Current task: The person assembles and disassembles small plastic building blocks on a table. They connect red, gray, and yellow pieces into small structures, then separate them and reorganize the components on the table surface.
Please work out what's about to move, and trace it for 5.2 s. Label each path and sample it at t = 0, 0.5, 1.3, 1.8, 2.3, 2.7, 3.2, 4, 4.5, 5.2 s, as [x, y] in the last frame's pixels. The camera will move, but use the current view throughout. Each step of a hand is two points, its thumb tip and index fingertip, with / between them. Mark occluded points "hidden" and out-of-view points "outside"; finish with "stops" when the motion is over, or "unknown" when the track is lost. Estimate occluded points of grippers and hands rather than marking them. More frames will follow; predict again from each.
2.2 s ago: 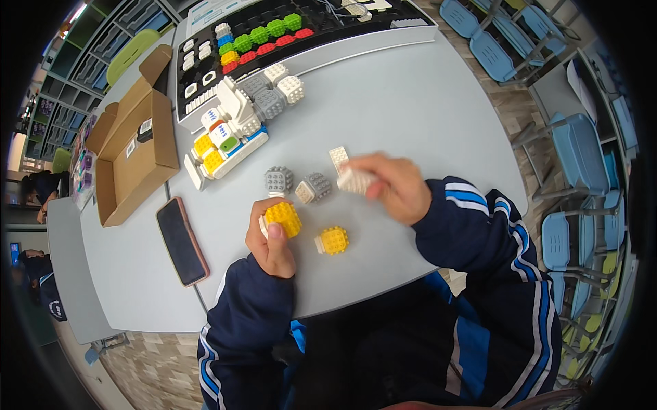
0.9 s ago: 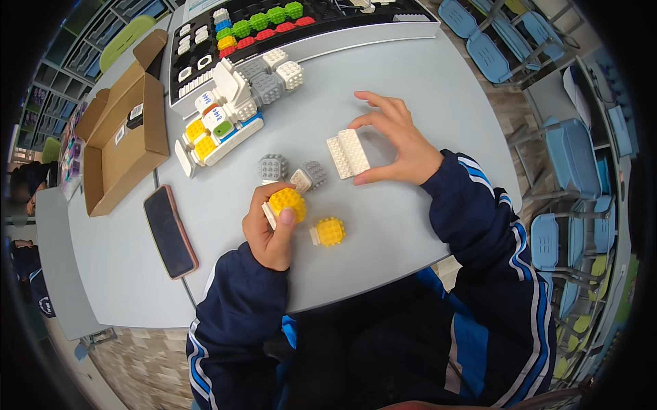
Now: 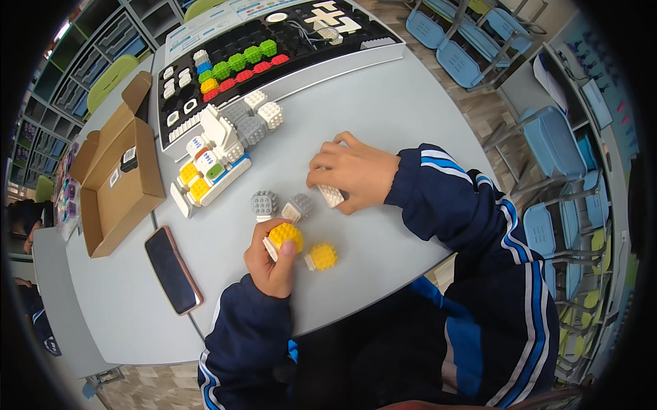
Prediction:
long white studded plate: [361, 56] [369, 10] [352, 6] hidden hidden hidden hidden hidden hidden hidden
long white studded plate: [331, 194] [364, 13] [347, 9] [355, 10] [346, 10] [347, 10] hidden hidden hidden hidden
yellow studded cube: [285, 238] [284, 239] [283, 249] [284, 248] [283, 249] [284, 250] [288, 251] stops
small white square connector: [270, 248] [269, 250] [270, 266] [271, 264] [270, 264] [270, 265] [275, 266] stops
left hand: [284, 238]/[286, 221] [288, 243]/[284, 225] [292, 265]/[286, 245] [292, 262]/[285, 246] [292, 263]/[284, 246] [296, 264]/[286, 243] [299, 266]/[289, 245] stops
right hand: [346, 204]/[313, 185] [379, 25]/outside [359, 14]/outside [367, 8]/[351, 7] [366, 9]/[351, 10] [370, 11]/[355, 10] [359, 9]/[356, 7] [348, 9]/[353, 6] [349, 8]/[347, 5] [351, 19]/[337, 0]

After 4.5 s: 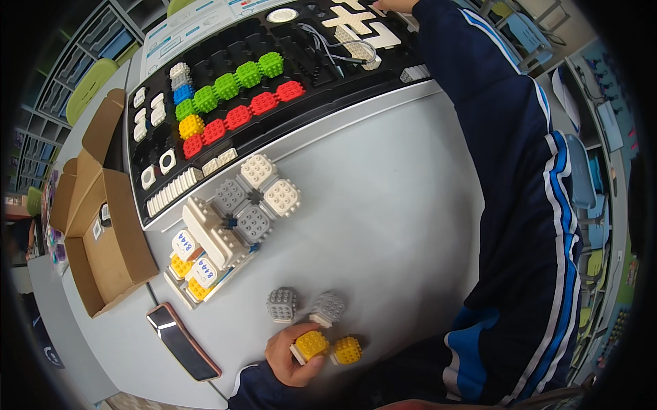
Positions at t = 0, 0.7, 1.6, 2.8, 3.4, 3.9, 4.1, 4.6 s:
yellow studded cube: [311, 344] [312, 344] [314, 345] [307, 321] [316, 347] [320, 321] [320, 326] [322, 329]
gray studded cube: [328, 305] [328, 305] [328, 305] [328, 305] [347, 310] [348, 302] [351, 321] [340, 338]
small white square connector: [320, 320] [320, 320] [320, 320] hidden [335, 324] [337, 317] [337, 331] [328, 354]
small white square connector: [298, 354] [298, 353] [300, 351] [303, 325] [310, 327] [316, 329] [318, 330] hidden
left hand: [324, 354]/[310, 327] [323, 353]/[310, 326] [325, 350]/[312, 323] [327, 321]/[299, 299] [332, 342]/[298, 328] [330, 320]/[306, 304] [347, 339]/[311, 310] [340, 347]/[316, 321]
right hand: [375, 7]/[371, 1] [376, 20]/outside [367, 40]/[368, 35] [357, 243]/[354, 230] [340, 321]/[333, 305] [345, 304]/[337, 303] [349, 312]/[341, 321] [323, 344]/[327, 341]

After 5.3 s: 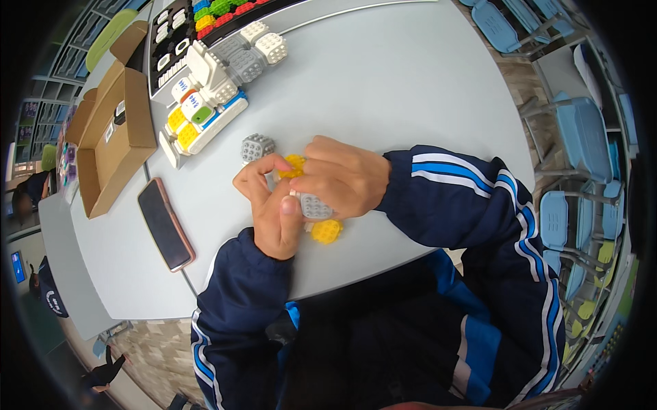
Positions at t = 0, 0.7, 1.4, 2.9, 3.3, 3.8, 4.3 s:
yellow studded cube: [294, 166] [294, 166] [294, 166] [296, 177] [333, 106] [312, 190] [316, 208]
gray studded cube: [315, 206] [317, 205] [316, 217] [348, 105] stops
small white square connector: [295, 195] [296, 194] [295, 214] [267, 166] [303, 157] stops
small white square connector: hidden hidden hidden hidden [311, 105] [290, 190] [294, 197]
left hand: [290, 198]/[305, 181] [296, 197]/[307, 182] [304, 226]/[295, 195] [283, 174]/[253, 152] [312, 171]/[296, 146] [301, 195]/[288, 172] [300, 201]/[294, 185]
right hand: [303, 205]/[301, 188] [306, 193]/[303, 184] [299, 220]/[302, 200] [310, 190]/[295, 156] [334, 131]/[332, 90] [317, 217]/[302, 177] [316, 230]/[298, 200]

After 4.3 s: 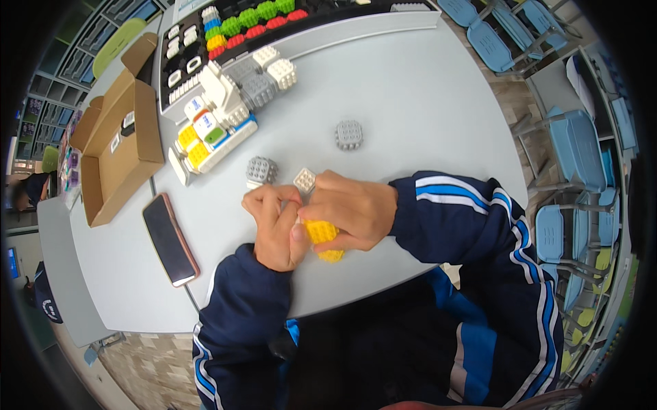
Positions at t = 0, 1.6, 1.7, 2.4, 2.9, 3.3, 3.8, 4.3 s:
yellow studded cube: [321, 229] [315, 160] stops
yellow studded cube: [332, 253] [332, 253] [332, 253] [328, 231] [318, 231] [316, 236] [319, 228] [328, 209]
small white square connector: [301, 218] [302, 202] stops
small white square connector: [316, 245] [316, 245] [316, 245] [322, 217] [324, 220] [326, 221] [328, 196] [334, 178]
left hand: [306, 222]/[299, 207] [281, 209]/[276, 195] [271, 209]/[272, 196] [335, 247]/[313, 212] [332, 243]/[307, 209] [321, 241]/[309, 216] [326, 234]/[307, 204] [331, 228]/[316, 195]
right hand: [320, 249]/[304, 221] [341, 240]/[319, 223] [343, 255]/[320, 238] [327, 257]/[327, 223] [330, 246]/[332, 204] [326, 234]/[334, 217] [332, 196]/[336, 193] [348, 190]/[343, 179]

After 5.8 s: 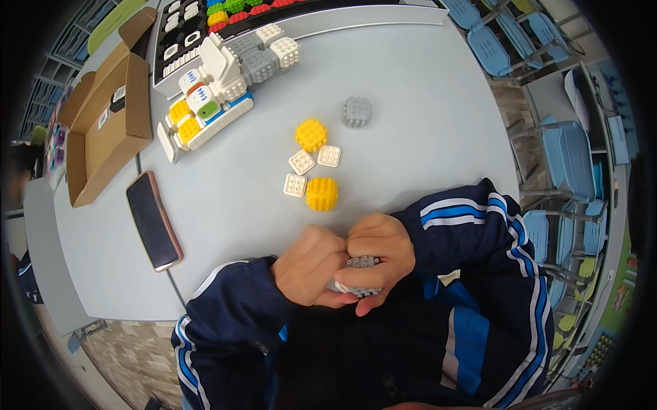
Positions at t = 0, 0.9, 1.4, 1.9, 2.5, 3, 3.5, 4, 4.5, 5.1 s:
gray studded cube: [361, 276] [349, 142] [339, 138] stops
small white square connector: [301, 161] [301, 161] [301, 161] [301, 161] [301, 162] [296, 163] [290, 163] [284, 163] hidden hidden
small white square connector: [295, 186] [295, 186] [295, 186] [295, 186] [302, 186] [279, 180] [257, 163] [255, 161] hidden hidden
small white square connector: [330, 156] [330, 156] [330, 156] [330, 156] hidden hidden hidden [294, 162] hidden hidden
small white square connector: [337, 286] [275, 195] [277, 177] [287, 194] [282, 196] [264, 187] [246, 167] [248, 163] hidden hidden
left hand: [358, 296]/[348, 257] [292, 197]/[266, 188] [294, 191]/[269, 182] [291, 207]/[274, 189] [293, 206]/[292, 181] [271, 197]/[278, 171] [257, 176]/[254, 151] [265, 171]/[257, 144] [279, 187]/[275, 158] [274, 187]/[274, 159]
right hand: [354, 313]/[339, 281] [353, 153]/[337, 128] [345, 169]/[333, 137] [334, 179]/[322, 153] [318, 184]/[311, 166] [304, 174]/[294, 172] [308, 172]/[287, 169] [305, 174]/[281, 175] [297, 188]/[278, 175] [297, 199]/[278, 173]

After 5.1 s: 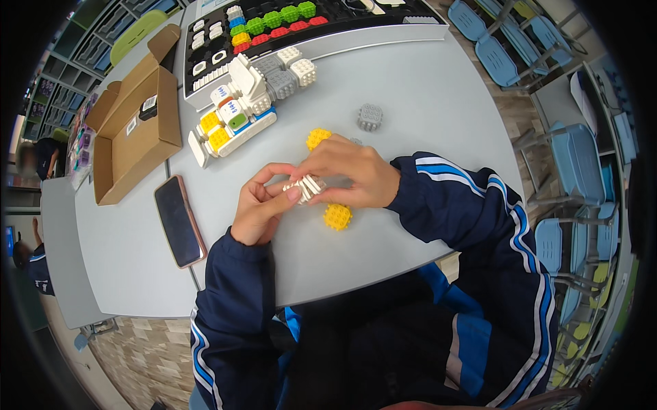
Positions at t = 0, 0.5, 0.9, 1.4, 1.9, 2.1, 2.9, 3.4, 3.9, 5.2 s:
left hand: [295, 191]/[295, 167] [303, 193]/[296, 164] [306, 205]/[301, 173] [291, 202]/[289, 189] [305, 215]/[306, 204] [304, 214]/[304, 205] [312, 215]/[313, 203] [300, 197]/[285, 162] [293, 186]/[273, 159] [275, 180]/[261, 153]
right hand: [315, 201]/[299, 177] [314, 206]/[299, 181] [312, 218]/[294, 196] [282, 34]/[298, 42] [272, 57]/[272, 51] [268, 59]/[276, 53] [253, 53]/[271, 51] [297, 144]/[282, 115] [299, 210]/[286, 167] [268, 51]/[305, 12]

